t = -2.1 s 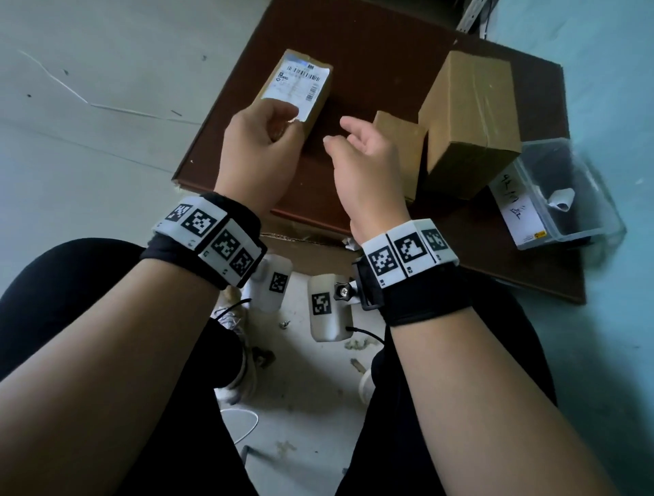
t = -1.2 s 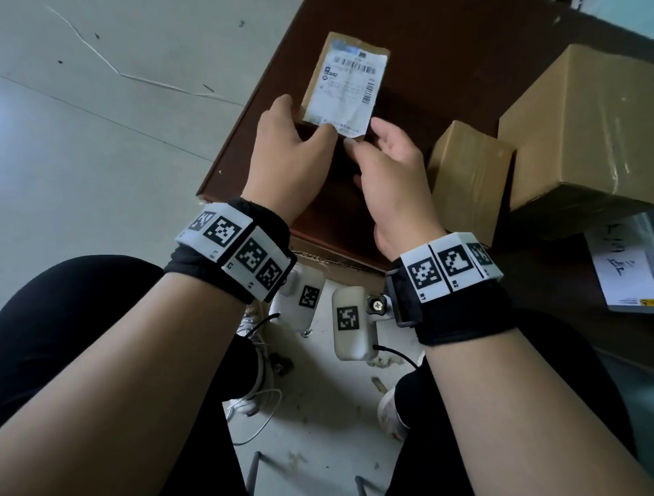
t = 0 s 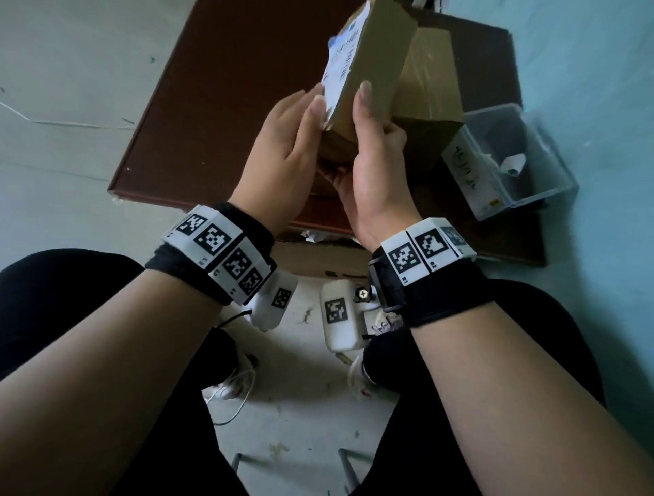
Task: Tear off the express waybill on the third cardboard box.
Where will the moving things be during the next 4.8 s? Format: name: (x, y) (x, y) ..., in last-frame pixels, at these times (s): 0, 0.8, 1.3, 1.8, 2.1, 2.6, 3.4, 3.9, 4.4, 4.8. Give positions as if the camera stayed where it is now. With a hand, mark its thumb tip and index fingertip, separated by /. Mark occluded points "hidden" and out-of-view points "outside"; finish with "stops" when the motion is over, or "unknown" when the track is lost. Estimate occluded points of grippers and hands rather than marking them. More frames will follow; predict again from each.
small cardboard box with shipping label: (366, 74) (376, 74) (348, 78) (347, 82) (348, 86) (348, 88) (349, 92) (348, 93) (346, 86) (345, 87)
white express waybill: (342, 59) (351, 51) (325, 58) (325, 62) (325, 69) stops
left hand: (316, 99)/(330, 96) (329, 116)/(316, 95) (293, 115)/(307, 103) (297, 115)/(310, 106) (300, 122)/(312, 112) (299, 127)/(312, 114) (306, 117)/(311, 112) (308, 118)/(294, 86) (309, 118)/(309, 104) (309, 123)/(314, 115)
right hand: (354, 87)/(363, 118) (364, 86)/(356, 91) (341, 82)/(326, 96) (347, 85)/(323, 102) (348, 88)/(325, 105) (350, 90)/(327, 105) (354, 91)/(327, 109) (352, 92)/(325, 109) (348, 90)/(337, 100) (346, 90)/(330, 101)

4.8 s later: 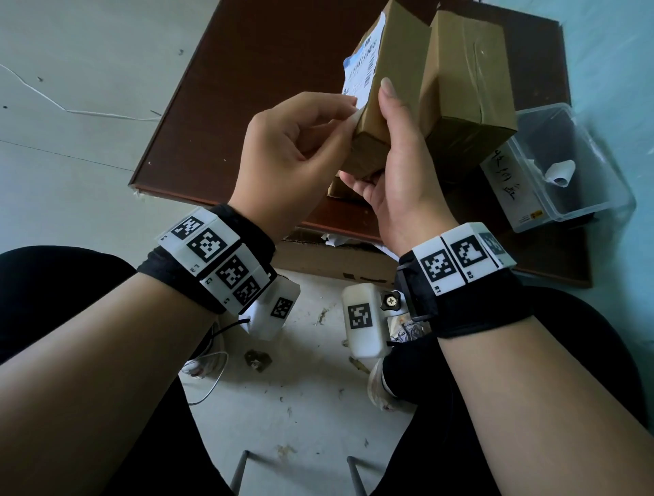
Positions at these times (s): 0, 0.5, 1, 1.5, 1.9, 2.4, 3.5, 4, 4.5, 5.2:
small cardboard box with shipping label: (383, 84) (378, 85) (374, 90) (398, 119) (386, 163) (389, 163) (390, 166) stops
white express waybill: (363, 66) (357, 69) (354, 71) (378, 95) (365, 146) (370, 145) (372, 148) (370, 159) stops
left hand: (342, 123)/(348, 114) (337, 120)/(344, 121) (327, 122)/(347, 113) (369, 147)/(368, 152) (347, 195)/(354, 192) (357, 196)/(357, 197) (357, 194)/(356, 196) (353, 187)/(349, 196) (344, 183)/(345, 198) (338, 184)/(344, 202)
right hand: (385, 87)/(365, 99) (388, 84)/(358, 97) (382, 92)/(349, 100) (409, 120)/(359, 131) (396, 160)/(361, 167) (395, 164)/(364, 173) (398, 167)/(359, 175) (396, 171)/(364, 181) (395, 172)/(361, 184) (397, 171)/(364, 180)

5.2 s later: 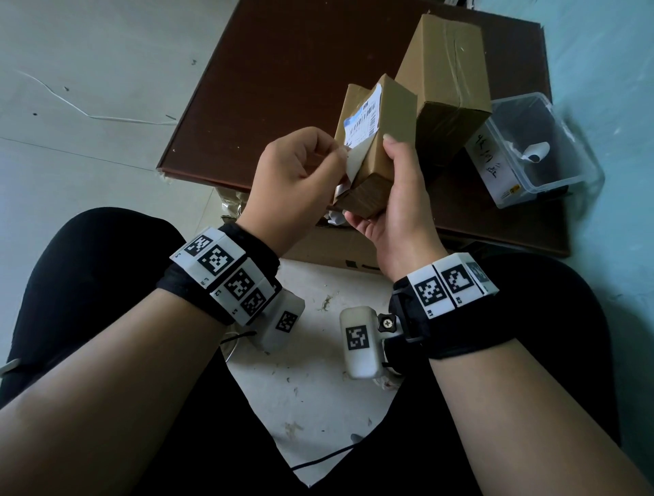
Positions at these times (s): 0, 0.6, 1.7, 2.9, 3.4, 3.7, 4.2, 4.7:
small cardboard box with shipping label: (378, 143) (376, 145) (366, 132) (366, 147) (366, 149) (367, 150) (364, 148) (391, 127)
white express waybill: (362, 128) (361, 128) (350, 112) (354, 118) (355, 122) (356, 122) (352, 121) (365, 112)
left hand: (335, 152)/(340, 169) (343, 154)/(341, 165) (352, 149)/(351, 148) (357, 156)/(356, 161) (344, 151)/(345, 163) (341, 146)/(345, 154) (333, 157)/(339, 162) (354, 135)/(344, 130)
right hand: (384, 143)/(358, 154) (386, 141)/(360, 154) (385, 129)/(351, 149) (407, 135)/(352, 147) (406, 137)/(347, 150) (406, 137)/(347, 152) (396, 140)/(351, 156) (347, 189)/(357, 141)

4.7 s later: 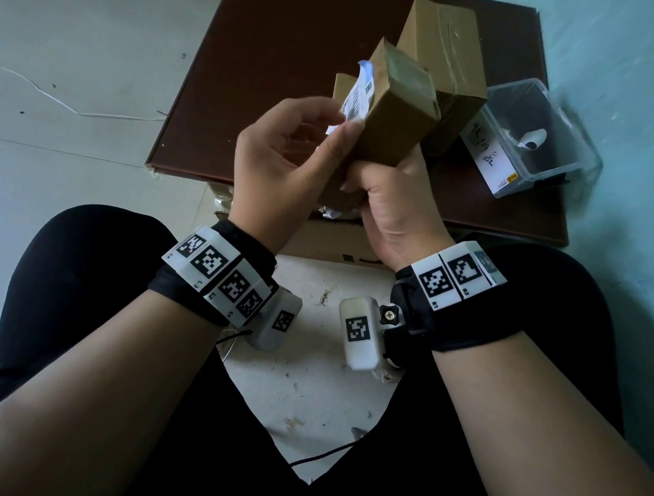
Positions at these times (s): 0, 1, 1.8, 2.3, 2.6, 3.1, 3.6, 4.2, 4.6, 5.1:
small cardboard box with shipping label: (384, 115) (382, 128) (377, 140) (387, 150) (387, 150) (385, 149) (385, 151) (387, 153) (388, 155) (392, 159)
white express waybill: (357, 99) (361, 107) (356, 119) (369, 129) (368, 129) (367, 129) (365, 132) (366, 135) (366, 136) (363, 142)
left hand: (346, 123)/(336, 118) (337, 130)/(344, 139) (326, 141)/(336, 144) (338, 143)/(348, 147) (335, 143)/(344, 149) (334, 142)/(345, 149) (329, 137)/(344, 145) (331, 138)/(343, 147) (330, 137)/(341, 146) (311, 119)/(322, 131)
right hand: (341, 179)/(350, 131) (379, 103)/(367, 110) (433, 103)/(351, 123) (431, 112)/(357, 133) (427, 111)/(358, 129) (428, 112)/(356, 132) (424, 112)/(356, 134) (426, 112)/(359, 134) stops

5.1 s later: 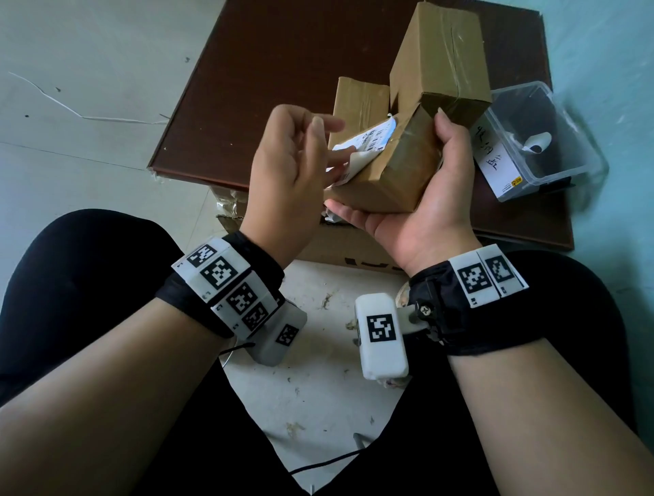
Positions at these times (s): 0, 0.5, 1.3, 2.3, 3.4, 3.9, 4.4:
small cardboard box with shipping label: (394, 164) (393, 164) (391, 163) (399, 136) (408, 132) stops
white express waybill: (366, 146) (373, 141) (367, 146) (377, 107) (390, 105) stops
left hand: (313, 123)/(324, 135) (349, 149)/(353, 152) (339, 142)/(342, 154) (363, 161)/(364, 155) (347, 156)/(349, 160) (353, 155)/(353, 157) (348, 153)/(350, 160)
right hand: (429, 121)/(365, 140) (426, 123)/(369, 140) (432, 122)/(368, 142) (376, 128)/(382, 121) (430, 110)/(402, 130) (429, 111)/(401, 126) (427, 111)/(395, 128)

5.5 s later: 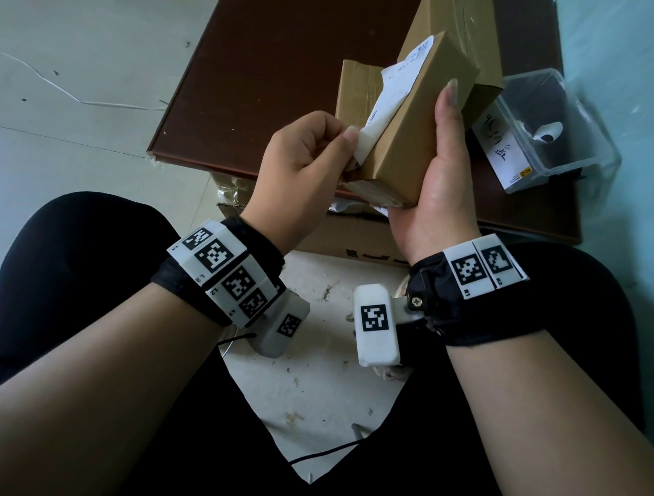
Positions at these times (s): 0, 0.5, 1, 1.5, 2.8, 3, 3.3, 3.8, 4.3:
small cardboard box with shipping label: (412, 121) (412, 120) (412, 119) (409, 121) (383, 169) (383, 171) (382, 171) (375, 171) (376, 171)
white express waybill: (391, 96) (391, 95) (389, 95) (388, 99) (387, 117) (386, 119) (385, 121) (378, 116) (376, 115)
left hand: (343, 134)/(346, 153) (347, 130)/(345, 151) (343, 136)/(343, 156) (340, 157)/(354, 159) (364, 148)/(362, 153) (361, 148)/(358, 153) (361, 151)/(357, 158) (362, 137)/(362, 139) (353, 136)/(353, 141)
right hand: (441, 96)/(404, 109) (443, 97)/(404, 105) (443, 95)/(407, 106) (444, 96)/(400, 107) (422, 106)/(385, 116) (419, 104)/(377, 118) (416, 104)/(375, 118) (405, 96)/(371, 110) (409, 109)/(372, 118)

